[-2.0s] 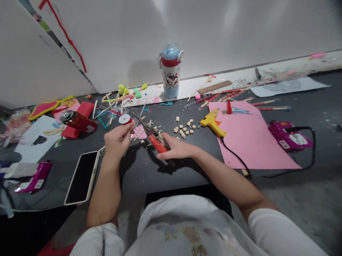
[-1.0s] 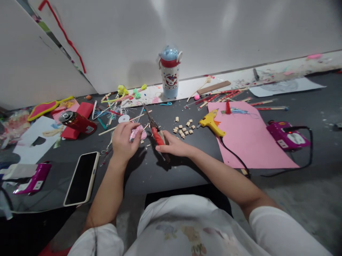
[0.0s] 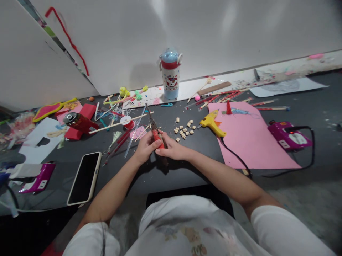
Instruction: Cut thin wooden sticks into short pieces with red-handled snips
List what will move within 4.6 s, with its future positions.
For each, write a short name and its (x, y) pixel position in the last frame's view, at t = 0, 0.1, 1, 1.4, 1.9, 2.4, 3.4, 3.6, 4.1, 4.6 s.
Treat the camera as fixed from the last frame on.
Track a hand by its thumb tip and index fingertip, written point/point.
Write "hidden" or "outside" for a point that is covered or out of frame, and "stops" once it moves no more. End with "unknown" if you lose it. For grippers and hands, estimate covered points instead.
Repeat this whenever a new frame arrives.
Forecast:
red-handled snips: (156, 134) (155, 134) (155, 134) (152, 137) (153, 140) (153, 140) (152, 140) (152, 140) (152, 142) (156, 131)
thin wooden stick: (122, 123) (122, 123) (128, 125) (125, 134) (124, 135) (124, 137) (125, 136) (125, 136) (126, 135) (129, 121)
left hand: (160, 141)/(163, 133) (160, 141)/(163, 134) (141, 131)/(141, 123) (136, 130)/(138, 123) (131, 133)/(137, 126) (128, 135)/(136, 126) (134, 131)/(136, 127) (134, 131)/(136, 128) (134, 131)/(136, 132) (155, 138)/(153, 128)
right hand: (154, 152)/(155, 131) (154, 152)/(155, 131) (154, 149)/(161, 141) (155, 155)/(161, 145) (157, 159)/(161, 146) (158, 162)/(160, 146) (156, 159)/(161, 146) (156, 160)/(161, 146) (157, 161)/(159, 145) (155, 149)/(159, 137)

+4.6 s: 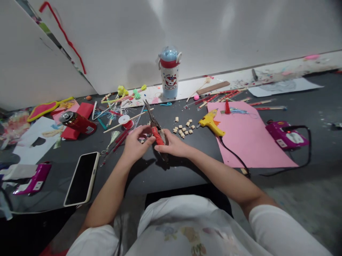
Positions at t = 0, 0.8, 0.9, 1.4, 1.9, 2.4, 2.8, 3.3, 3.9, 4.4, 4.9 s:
red-handled snips: (155, 131) (153, 134) (153, 134) (153, 132) (153, 135) (151, 140) (151, 141) (151, 140) (155, 131) (152, 135) (152, 136)
thin wooden stick: (128, 120) (120, 126) (120, 126) (123, 124) (126, 129) (124, 136) (123, 136) (124, 136) (128, 120) (122, 126) (120, 128)
left hand: (154, 137)/(152, 128) (162, 142)/(161, 134) (162, 142)/(160, 135) (160, 141)/(161, 130) (136, 128)/(133, 122) (132, 132)/(136, 125) (132, 132)/(135, 126) (133, 131)/(136, 128) (157, 142)/(158, 130) (161, 146)/(163, 131) (162, 144)/(163, 134)
right hand: (154, 148)/(158, 137) (153, 154)/(153, 130) (153, 154)/(153, 131) (153, 151)/(154, 135) (155, 154)/(159, 139) (156, 160)/(158, 144) (157, 161)/(158, 142) (155, 159)/(159, 144) (154, 148)/(158, 136) (153, 155)/(153, 134) (153, 156)/(152, 134)

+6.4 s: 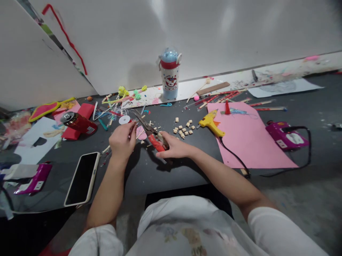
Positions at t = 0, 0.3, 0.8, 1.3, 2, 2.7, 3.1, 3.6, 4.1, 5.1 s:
red-handled snips: (152, 138) (151, 140) (151, 140) (151, 140) (155, 132) (151, 137) (151, 137) (156, 131) (150, 139) (149, 142)
thin wooden stick: (124, 134) (123, 136) (124, 136) (124, 136) (124, 122) (115, 129) (114, 129) (125, 117) (126, 132) (124, 138)
left hand: (135, 129)/(136, 122) (132, 131)/(133, 126) (132, 130)/(134, 127) (133, 130)/(135, 126) (159, 140)/(161, 130) (163, 144)/(161, 136) (163, 144)/(162, 135) (148, 133)/(152, 125) (136, 129)/(136, 122) (133, 129)/(136, 126)
right hand: (155, 157)/(158, 142) (156, 160)/(157, 143) (157, 161)/(158, 144) (156, 159)/(159, 144) (153, 150)/(154, 137) (152, 159)/(151, 130) (152, 160)/(151, 131) (153, 148)/(157, 136) (153, 156)/(158, 141) (154, 162)/(155, 144)

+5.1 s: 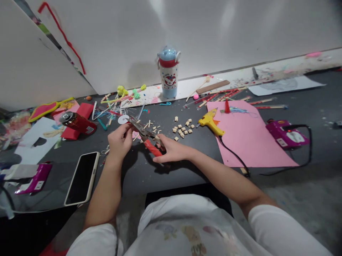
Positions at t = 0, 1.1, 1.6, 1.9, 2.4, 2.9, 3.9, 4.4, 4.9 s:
red-handled snips: (148, 142) (149, 141) (148, 142) (147, 141) (147, 141) (148, 141) (151, 135) stops
thin wooden stick: (123, 137) (122, 138) (123, 136) (123, 136) (124, 135) (122, 138) (120, 127) stops
left hand: (132, 128)/(135, 126) (133, 130)/(136, 130) (134, 128)/(136, 131) (133, 129)/(134, 132) (133, 128)/(135, 131) (133, 131)/(135, 133) (158, 142)/(158, 130) (162, 148)/(159, 130) (161, 147)/(159, 130)
right hand: (153, 161)/(155, 144) (154, 161)/(155, 145) (155, 162)/(157, 146) (155, 164)/(156, 146) (155, 166)/(157, 147) (156, 163)/(159, 147) (154, 157)/(151, 135) (153, 158)/(151, 136) (153, 156)/(151, 134)

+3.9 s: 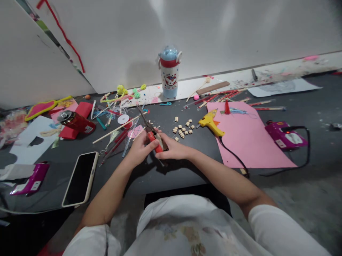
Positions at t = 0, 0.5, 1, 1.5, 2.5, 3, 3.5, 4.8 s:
thin wooden stick: (120, 127) (116, 127) (117, 127) (128, 118) (121, 137) (121, 138) (121, 138) (117, 127)
left hand: (158, 143)/(158, 130) (163, 149)/(159, 130) (162, 148)/(159, 131) (151, 135)/(148, 123) (131, 130)/(131, 128) (132, 131)/(134, 127) (132, 131)/(134, 128) (162, 150)/(162, 132)
right hand: (154, 157)/(151, 135) (153, 158)/(151, 137) (154, 156)/(151, 134) (153, 148)/(159, 137) (156, 162)/(157, 144) (157, 162)/(157, 144) (156, 161)/(156, 145) (153, 157)/(152, 132)

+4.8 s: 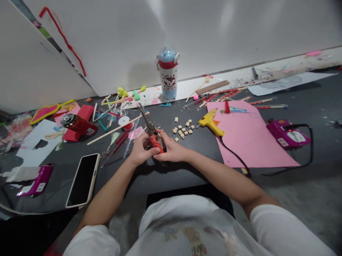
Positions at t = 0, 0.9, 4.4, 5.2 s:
red-handled snips: (152, 136) (151, 137) (158, 130) (156, 133)
thin wooden stick: (118, 129) (126, 131) (123, 124) (124, 120)
left hand: (161, 151)/(161, 133) (137, 132)/(136, 129) unknown
right hand: (153, 157)/(152, 133) (154, 155)/(158, 139) (158, 145)/(159, 136) (157, 150)/(160, 136)

